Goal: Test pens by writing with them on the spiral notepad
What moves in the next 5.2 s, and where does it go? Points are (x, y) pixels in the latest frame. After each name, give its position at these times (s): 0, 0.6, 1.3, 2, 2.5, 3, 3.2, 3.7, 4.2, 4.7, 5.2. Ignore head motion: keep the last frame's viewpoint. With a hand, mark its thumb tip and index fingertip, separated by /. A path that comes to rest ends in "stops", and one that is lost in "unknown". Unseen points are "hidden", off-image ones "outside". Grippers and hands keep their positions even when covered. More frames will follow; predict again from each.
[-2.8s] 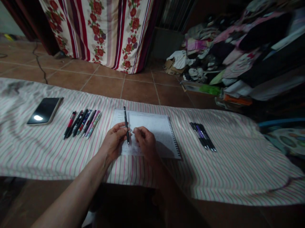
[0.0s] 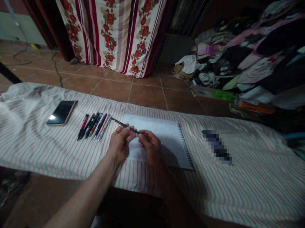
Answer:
black pen barrel: (124, 125) (124, 127) (126, 128) (128, 137) (129, 138) stops
silver pen tip cone: (139, 133) (141, 134) (144, 132) (146, 131) (147, 133) (147, 133) hidden hidden hidden (152, 135) (152, 134)
left hand: (130, 129)/(129, 126) (129, 130)/(127, 126) (132, 130)/(134, 134) (137, 136)/(142, 131) (142, 137)/(143, 134) (142, 137)/(143, 136) (142, 136)/(142, 136) stops
right hand: (139, 134)/(139, 133) (137, 135)/(139, 133) (142, 132)/(143, 131) (147, 130)/(145, 130) (149, 131)/(148, 134) (149, 132)/(147, 132) (150, 131)/(149, 128) (151, 132)/(149, 131) (151, 132)/(149, 131) (154, 131)/(152, 133) (156, 132)/(154, 132)

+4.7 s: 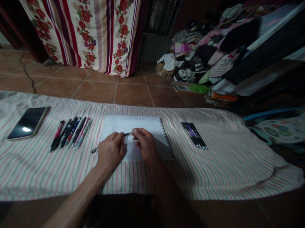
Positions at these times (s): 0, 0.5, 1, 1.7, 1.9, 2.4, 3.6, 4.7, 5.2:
black pen barrel: (111, 142) (109, 142) (109, 142) (116, 142) (117, 142) (117, 141) (117, 142) (105, 142) (101, 143)
thin ink refill: hidden hidden hidden hidden hidden hidden (135, 139) (137, 137) (140, 129)
silver pen tip cone: (132, 133) (133, 132) (135, 133) (147, 134) (148, 134) (150, 134) hidden hidden (149, 133)
left hand: (123, 138)/(124, 137) (122, 137)/(122, 136) (121, 137)/(121, 136) (130, 141)/(129, 141) (131, 140)/(130, 140) (132, 141)/(130, 141) (130, 142)/(130, 141) (119, 142)/(120, 140) (114, 141)/(115, 139)
right hand: (134, 129)/(133, 131) (136, 129)/(135, 129) (136, 133)/(134, 132) (149, 135)/(146, 133) (150, 136)/(147, 134) (150, 138)/(148, 133) (138, 139)/(135, 138) (150, 135)/(148, 136) (154, 131)/(152, 132)

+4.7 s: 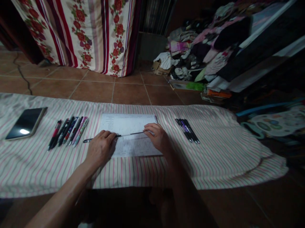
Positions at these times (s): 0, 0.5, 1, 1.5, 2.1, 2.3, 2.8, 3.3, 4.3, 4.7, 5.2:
black pen barrel: (101, 139) (98, 140) (106, 143) (106, 143) (107, 141) (108, 141) (108, 141) (108, 141) (116, 140) (118, 138) (118, 137)
thin ink refill: (132, 134) (135, 126) (124, 131) stops
left hand: (115, 139)/(116, 137) (110, 138)/(111, 136) (120, 139)/(120, 137) (120, 139)/(121, 138) (121, 138)/(123, 137) (121, 138)/(123, 136) (121, 137)/(122, 136) (121, 137)/(122, 135) (123, 139)/(123, 138) (122, 138)/(124, 135) (123, 138)/(125, 135)
right hand: (145, 132)/(143, 133) (148, 127)/(147, 128) (137, 133)/(135, 134) (137, 134)/(133, 133) (137, 136)/(130, 137) (136, 137)/(129, 137) (136, 137)/(128, 137) (134, 134)/(129, 131) (134, 132)/(131, 131) (136, 130)/(133, 127) (135, 128)/(134, 129)

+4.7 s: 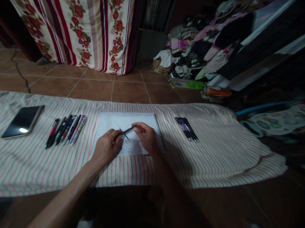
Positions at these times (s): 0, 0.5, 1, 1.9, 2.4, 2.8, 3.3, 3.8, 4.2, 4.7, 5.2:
black pen barrel: (117, 136) (117, 135) (117, 136) (118, 133) (112, 127) (106, 127) (106, 134) (105, 135) (106, 134) (108, 134) (108, 130)
thin ink refill: (121, 130) (121, 130) (121, 130) (121, 130) (121, 130) (121, 130) (122, 131) (121, 131) (121, 130) (122, 130) (127, 124)
left hand: (121, 136)/(123, 134) (122, 136)/(124, 133) (122, 136)/(125, 134) (117, 129)/(116, 127) (105, 126)/(103, 120) (109, 130)/(110, 127) (109, 133)/(108, 136) (108, 132)/(105, 129) (109, 131)/(110, 129) (110, 132)/(112, 130) (111, 129)/(114, 128)
right hand: (135, 128)/(132, 125) (133, 126)/(132, 127) (134, 126)/(132, 127) (135, 126)/(134, 127) (128, 129)/(129, 134) (119, 137)/(121, 142) (126, 131)/(127, 133) (123, 136)/(126, 136) (126, 135)/(126, 136) (126, 133)/(124, 130) (132, 122)/(127, 123)

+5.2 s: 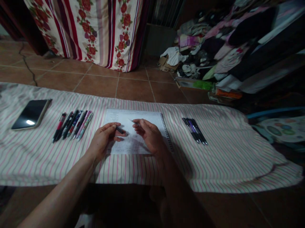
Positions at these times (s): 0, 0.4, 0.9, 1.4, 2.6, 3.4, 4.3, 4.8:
black pen barrel: (115, 128) (113, 127) (118, 125) (121, 126) (121, 127) (126, 127) (125, 129) (126, 130)
thin ink refill: (135, 122) (143, 116) (151, 120) (156, 118) (152, 119) (145, 118) hidden hidden
left hand: (118, 126)/(121, 125) (123, 128)/(122, 123) (123, 127)/(120, 124) (125, 129)/(123, 126) (126, 129)/(124, 127) (126, 130)/(126, 127) (126, 130)/(126, 129) (127, 131)/(127, 131)
right hand: (140, 120)/(135, 122) (145, 121)/(144, 115) (159, 115)/(155, 115) (168, 114)/(163, 116) (162, 114)/(158, 116) (148, 118)/(143, 116) (144, 119)/(140, 117) (183, 118)/(182, 117)

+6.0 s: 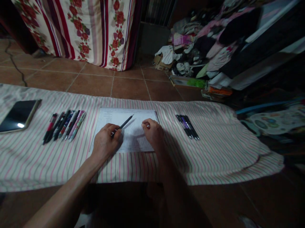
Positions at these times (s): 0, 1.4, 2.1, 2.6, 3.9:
silver pen tip cone: (143, 125) (144, 118) (142, 120) (142, 119) (139, 122)
right hand: (144, 125)/(142, 124) (145, 118)/(144, 116) (142, 120)/(141, 118) (143, 119)/(141, 118) (140, 122)/(138, 120)

